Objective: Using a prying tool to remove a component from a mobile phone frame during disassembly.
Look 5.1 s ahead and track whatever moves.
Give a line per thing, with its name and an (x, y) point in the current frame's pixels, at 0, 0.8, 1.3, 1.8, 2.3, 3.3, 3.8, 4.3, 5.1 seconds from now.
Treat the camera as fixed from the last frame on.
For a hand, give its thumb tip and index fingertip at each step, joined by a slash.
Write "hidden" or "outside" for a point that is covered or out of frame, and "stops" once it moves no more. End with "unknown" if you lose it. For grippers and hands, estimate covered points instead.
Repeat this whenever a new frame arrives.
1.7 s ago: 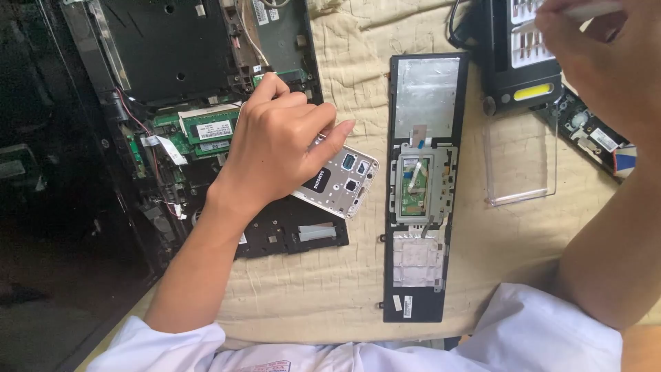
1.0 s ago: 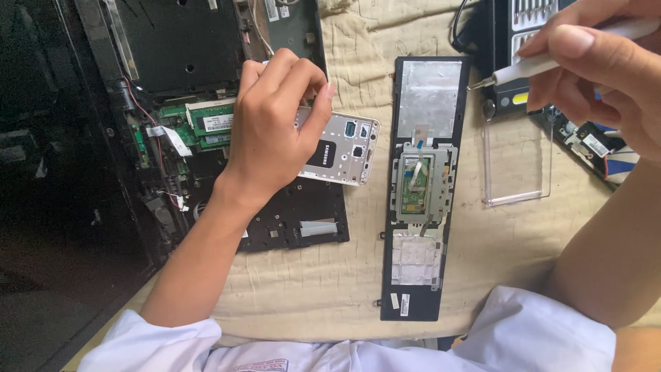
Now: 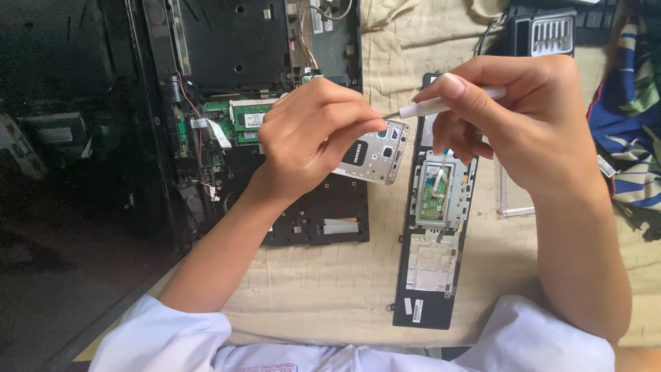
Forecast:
silver Samsung phone frame: (346, 147) (346, 147) (346, 147) (346, 147) (346, 147) (323, 217) (359, 240) (359, 240) (343, 166)
white precision screwdriver: (446, 103) (449, 87) (446, 82) (440, 96) (469, 75) (469, 82) (431, 88) (409, 93) (442, 81)
left hand: (386, 120)/(377, 115) (377, 95)/(369, 94) (377, 99)/(370, 92) (376, 101)/(367, 101) (353, 76)/(355, 66) (313, 222)/(321, 214) (341, 250)/(356, 241) (348, 244)/(360, 234) (304, 175)/(318, 138)
right hand: (444, 81)/(427, 97) (439, 77)/(433, 77) (434, 76)/(427, 71) (423, 89)/(421, 89) (449, 60)/(454, 63) (446, 74)/(455, 63) (406, 93)/(410, 86) (388, 99)/(389, 93) (422, 81)/(427, 71)

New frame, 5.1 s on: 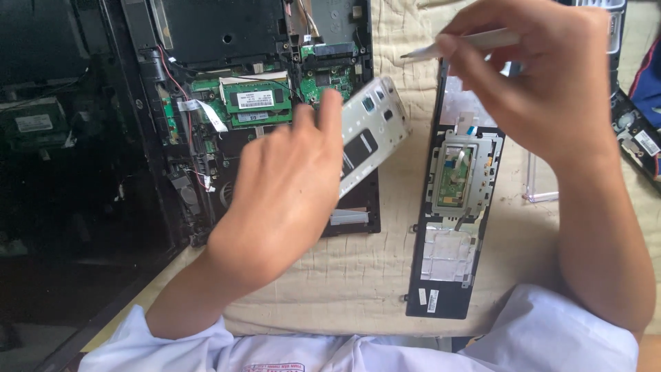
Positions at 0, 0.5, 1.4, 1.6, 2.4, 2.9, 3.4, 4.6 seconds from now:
silver Samsung phone frame: (349, 147) (346, 112) (337, 107) stops
white precision screwdriver: (467, 44) (464, 34) (438, 48) (437, 48) (438, 45) (435, 46) (436, 46) (450, 65)
left hand: (307, 157)/(321, 115) (294, 95)/(305, 49) (371, 117)/(352, 67) (371, 118)/(350, 69) (372, 117)/(350, 76) (372, 117)/(351, 78) (372, 117)/(351, 77) (401, 91)/(394, 70)
right hand: (442, 46)/(449, 33) (444, 38)/(445, 24) (406, 60)/(416, 51) (405, 57)/(415, 50) (407, 57)/(416, 45) (403, 57)/(412, 48) (404, 56)/(414, 47) (422, 82)/(434, 69)

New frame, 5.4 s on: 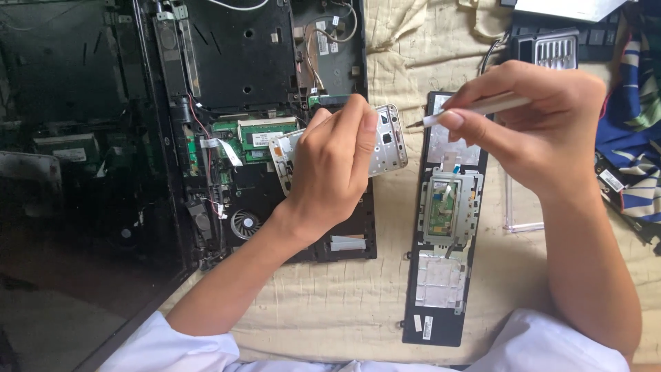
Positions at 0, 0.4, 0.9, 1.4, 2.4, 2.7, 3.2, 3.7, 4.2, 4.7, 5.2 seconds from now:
white precision screwdriver: (473, 111) (470, 118) (467, 120) (464, 122) (459, 122) (459, 127) (484, 120) (440, 98) (411, 108) (405, 110) (402, 116)
left hand: (373, 115)/(373, 126) (398, 136)/(391, 134) (400, 138)/(395, 130) (402, 142)/(397, 132) (401, 141)/(395, 134) (404, 151)/(399, 141) (416, 159)/(373, 72) (386, 136)/(351, 77) (383, 136)/(360, 84) stops
right hand: (443, 120)/(457, 105) (440, 130)/(456, 115) (434, 133)/(452, 120) (433, 130)/(450, 119) (430, 133)/(442, 123) (429, 141)/(441, 129) (455, 128)/(470, 105) (434, 96)/(423, 100) (399, 112)/(397, 107) (394, 115)/(395, 112) (392, 112)/(395, 115)

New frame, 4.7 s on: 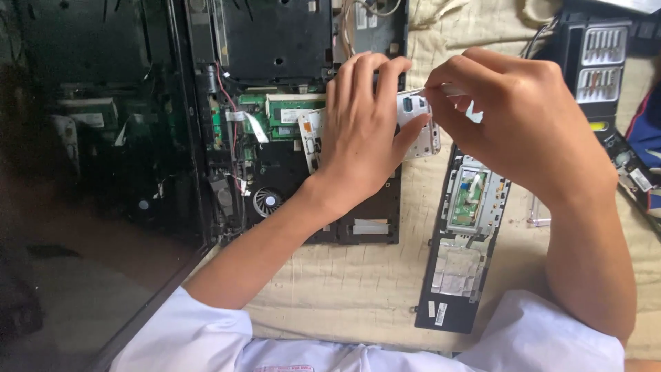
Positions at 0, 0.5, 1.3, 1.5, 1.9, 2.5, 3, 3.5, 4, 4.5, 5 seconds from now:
white precision screwdriver: (454, 90) (450, 96) (444, 100) (445, 100) (432, 90) hidden hidden (429, 89) (430, 90) hidden hidden
right hand: (441, 96)/(444, 92) (438, 92)/(443, 95) (433, 93)/(438, 93) (432, 92)/(436, 93) (439, 87)/(431, 68) (418, 82)/(428, 64) (432, 78)/(428, 60) (434, 99)/(427, 82) (436, 95)/(433, 85) (433, 89)/(433, 73) (432, 92)/(434, 78)

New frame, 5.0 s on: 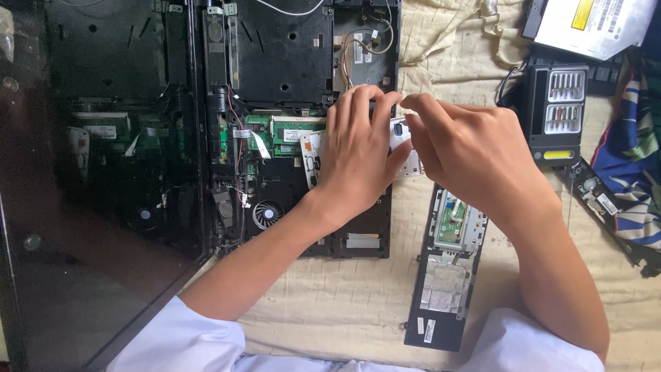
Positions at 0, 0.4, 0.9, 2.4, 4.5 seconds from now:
left hand: (401, 143)/(398, 94) (399, 143)/(398, 95) (402, 143)/(397, 96) (397, 144)/(397, 100) (393, 119)/(393, 104)
right hand: (418, 118)/(419, 107) (419, 114)/(417, 106) (422, 117)/(420, 111) (425, 96)/(427, 92) (566, 92)/(555, 110)

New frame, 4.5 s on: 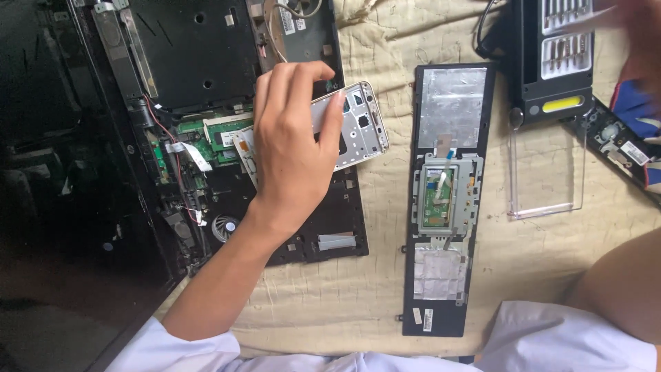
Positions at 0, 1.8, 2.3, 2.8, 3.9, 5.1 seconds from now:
silver Samsung phone frame: (309, 137) (330, 138) (334, 136) (328, 135) (321, 148) (313, 145)
white precision screwdriver: (599, 17) outside (587, 51) (498, 76) (463, 84) (467, 87)
left hand: (339, 97)/(331, 79) (387, 144)/(346, 82) (386, 156)/(367, 98) (405, 178)/(358, 86) (401, 156)/(339, 96) (380, 160)/(381, 96)
right hand: (573, 17)/(563, 43) outside (578, 50)/(581, 68) (490, 75)/(491, 69) (457, 83)/(455, 87) (470, 110)/(450, 88)

